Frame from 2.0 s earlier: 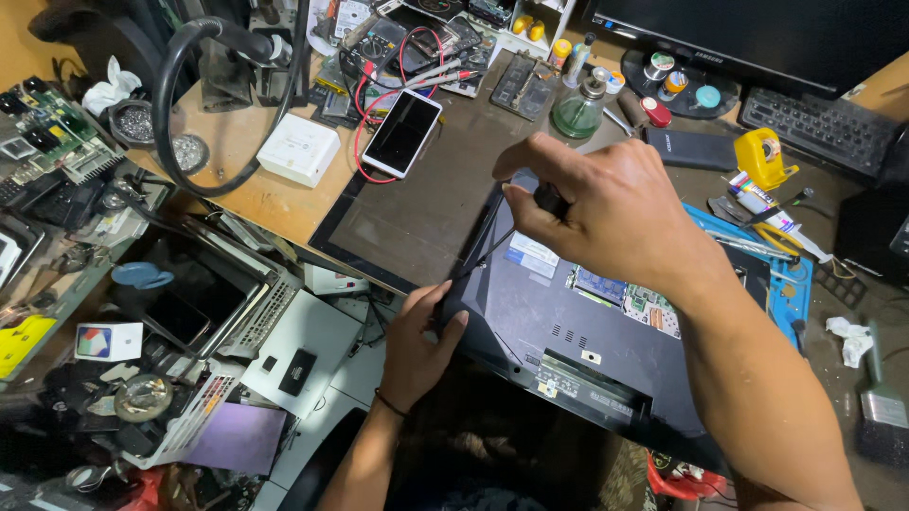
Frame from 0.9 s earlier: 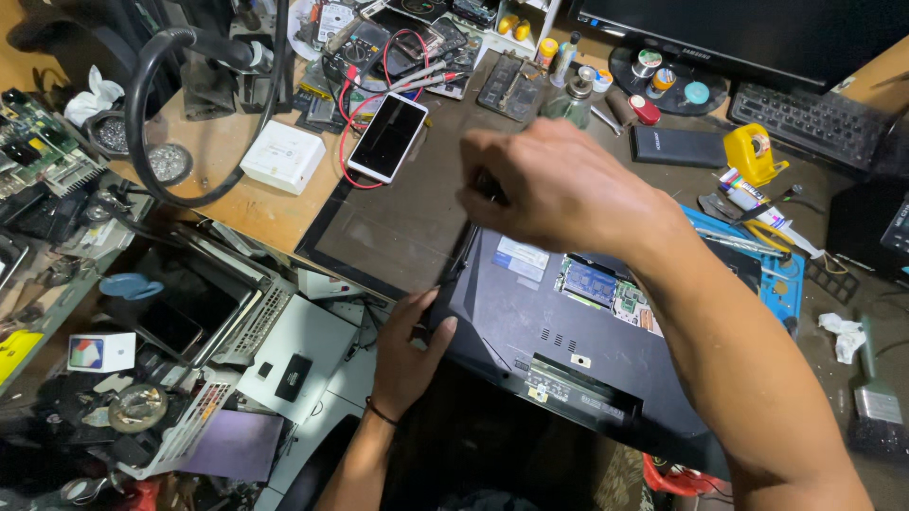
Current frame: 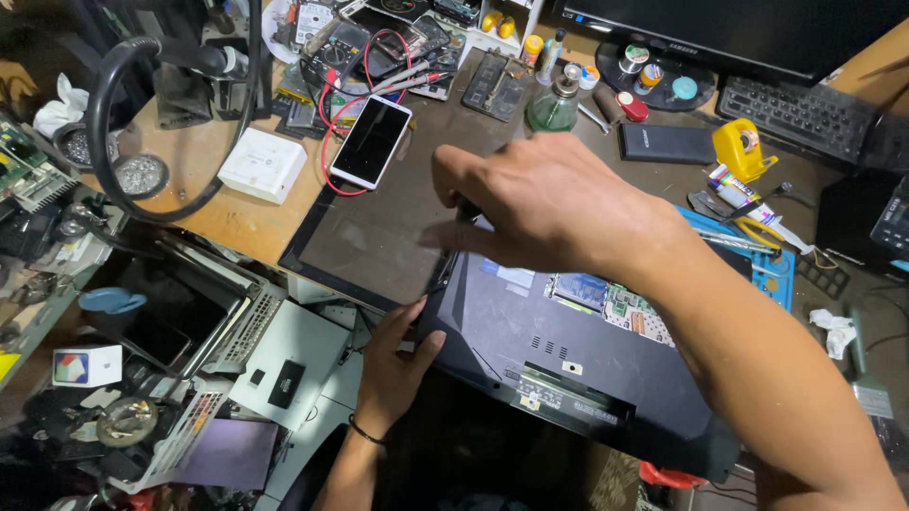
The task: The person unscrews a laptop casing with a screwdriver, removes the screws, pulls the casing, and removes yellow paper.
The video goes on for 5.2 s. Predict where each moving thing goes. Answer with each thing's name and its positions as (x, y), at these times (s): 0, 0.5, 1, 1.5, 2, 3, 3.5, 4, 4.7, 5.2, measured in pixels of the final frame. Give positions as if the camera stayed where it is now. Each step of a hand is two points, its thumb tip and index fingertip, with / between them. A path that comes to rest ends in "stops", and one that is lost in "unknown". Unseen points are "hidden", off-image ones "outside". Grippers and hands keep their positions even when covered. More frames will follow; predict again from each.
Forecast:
black laptop: (585, 319) (585, 319) (585, 319) (585, 319) (585, 319) (585, 319) (585, 319) (585, 319) (584, 298) (591, 304)
long screwdriver with red and black handle: (462, 220) (460, 219) (456, 212) (469, 228) (461, 225) (473, 244) (481, 236) (462, 232) (549, 135) (579, 182)
black chair with armrest: (313, 474) (313, 474) (313, 474) (319, 477) (324, 479) (356, 435) (340, 385) (320, 409) stops
left hand: (437, 336)/(428, 303) (438, 338)/(428, 303) (434, 335)/(424, 302) (359, 420)/(337, 390) (328, 480)/(299, 464) (368, 459)/(335, 433) (356, 401)/(323, 372) (427, 330)/(421, 308) (451, 325)/(430, 303) (463, 357)/(464, 356)
right hand: (424, 246)/(467, 200) (484, 225)/(442, 201) (428, 219)/(443, 181) (449, 235)/(449, 199) (443, 234)/(442, 208) (455, 246)/(463, 225) (472, 243)/(481, 220) (445, 239)/(480, 212) (574, 166)/(568, 124) (572, 209)/(600, 203)

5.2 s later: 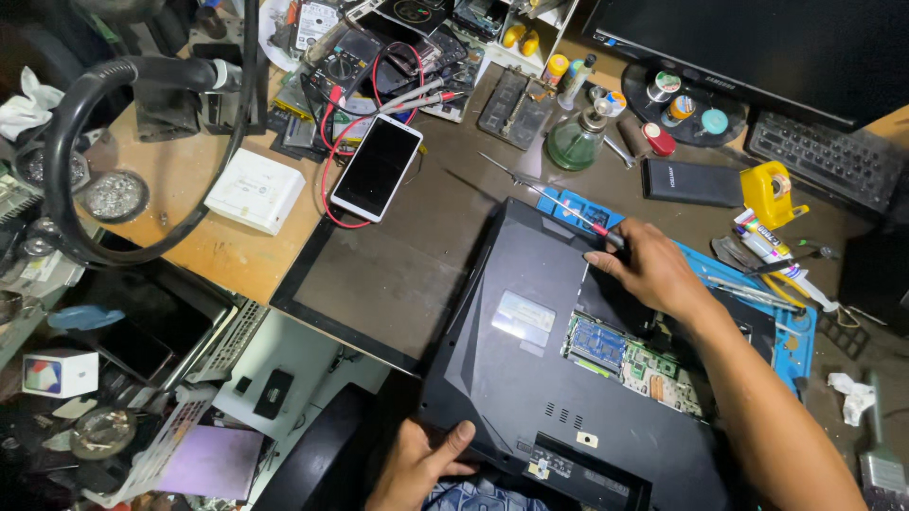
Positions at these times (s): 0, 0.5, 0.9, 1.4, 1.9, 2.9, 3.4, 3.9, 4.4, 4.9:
black laptop: (604, 362) (599, 361) (617, 368) (633, 370) (607, 360) (572, 372) (576, 376) (597, 371) stops
long screwdriver with red and black handle: (599, 230) (626, 222) (688, 230) (715, 231) (640, 227) outside outside outside outside outside
left hand: (468, 424)/(467, 412) (471, 433)/(474, 409) (472, 451)/(478, 417) (482, 465)/(483, 425) (467, 436)/(469, 409) (388, 360)/(385, 362) (476, 338)/(463, 305) (516, 322)/(516, 305) (736, 387)/(748, 397) (723, 376)/(727, 393)
right hand: (591, 260)/(620, 254) (601, 272)/(635, 250) (634, 271)/(663, 237) (651, 273)/(682, 237) (606, 269)/(633, 244) outside outside outside outside outside

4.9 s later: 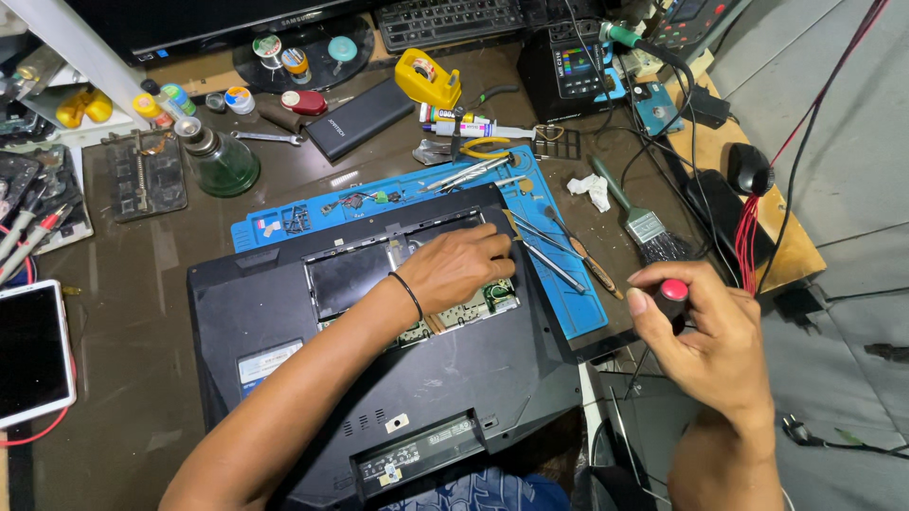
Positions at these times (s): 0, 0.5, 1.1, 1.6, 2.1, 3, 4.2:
long screwdriver with red and black handle: (663, 315) (657, 301) (680, 304) (636, 318) (531, 433) (582, 392) (735, 330)
crumpled yellow paper: hidden hidden hidden hidden hidden (504, 288) (156, 331)
left hand: (484, 263)/(496, 273) (472, 263)/(491, 274) (466, 263)/(492, 270) (478, 261)/(485, 271) (474, 263)/(489, 273) (485, 280)/(487, 285) (166, 343)/(161, 299)
right hand: (636, 297)/(642, 282) (630, 272)/(636, 260) (743, 282)/(782, 291) (683, 311)/(717, 322) (503, 435)/(537, 433) (600, 428)/(630, 428) (840, 338)/(841, 332)

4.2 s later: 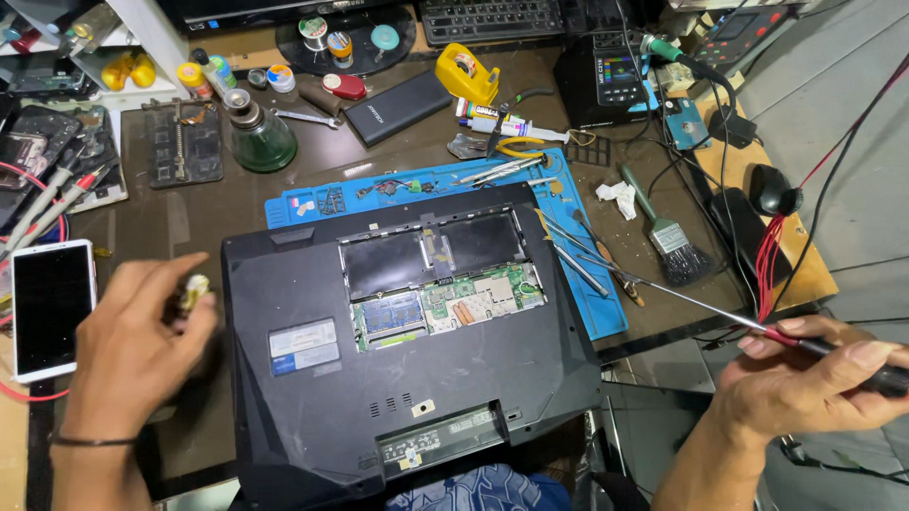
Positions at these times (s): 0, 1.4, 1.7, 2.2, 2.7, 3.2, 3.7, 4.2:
long screwdriver with red and black handle: (770, 334) (769, 393) (760, 387) (761, 390) (763, 373) (592, 280) (541, 312) (509, 299)
crumpled yellow paper: (195, 291) (166, 314) stops
tiny screw: hidden hidden hidden hidden hidden (524, 275) (510, 288) (411, 284)
left hand: (203, 304)/(201, 261) (521, 275)/(523, 268) (523, 272)/(523, 266) (508, 271)/(513, 275) (511, 262)/(509, 274) (516, 279)/(522, 269) (507, 299)/(507, 285) (406, 274)/(411, 274)
right hand: (879, 345)/(877, 341) (877, 428)/(884, 422) (862, 415)/(862, 413) (869, 417)/(868, 415) (869, 402)/(875, 397) (564, 278)/(554, 252) (527, 298)/(518, 299) (499, 279)/(474, 265)

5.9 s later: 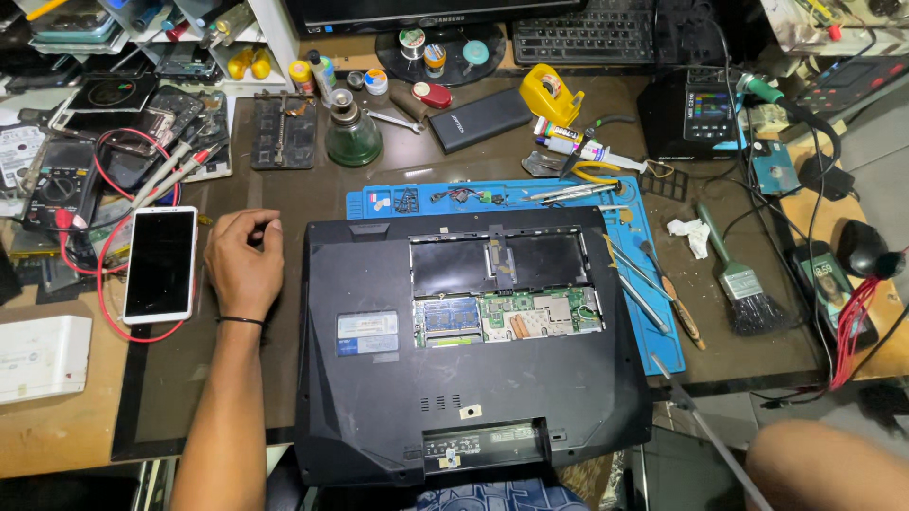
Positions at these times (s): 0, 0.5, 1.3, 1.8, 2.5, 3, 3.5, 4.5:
long screwdriver with red and black handle: (731, 326) (780, 333) (574, 198) (525, 161) (504, 128) (510, 136) (510, 128) (505, 128)
left hand: (273, 225)/(275, 216) (312, 229)/(314, 202) (449, 213)/(474, 205) (483, 211)/(495, 203) (486, 206)/(479, 204) (494, 183)/(509, 176) (507, 183)/(494, 171) (507, 184)/(489, 173)

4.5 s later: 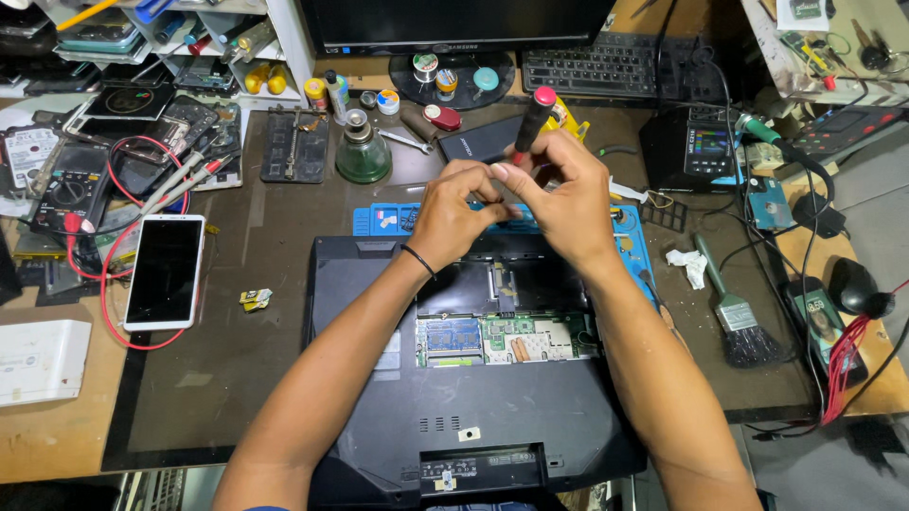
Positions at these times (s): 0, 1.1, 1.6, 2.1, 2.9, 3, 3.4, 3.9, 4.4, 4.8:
long screwdriver with red and black handle: (517, 158) (558, 158) (641, 160) (614, 189) (738, 184) (731, 186) (716, 187) (724, 187) (715, 166) (696, 167)
left hand: (514, 210)/(497, 198) (484, 238)/(487, 192) (483, 231)/(486, 225) (506, 220)/(518, 209) (478, 251)/(477, 235) stops
right hand: (498, 167)/(517, 158) (524, 167)/(530, 154) (585, 168)/(602, 143) (567, 200)/(597, 168) (699, 188)/(882, 138) (697, 189)/(867, 139) (688, 189)/(827, 137) (722, 152)/(770, 153) (700, 150)/(753, 147) (693, 169)/(713, 150)

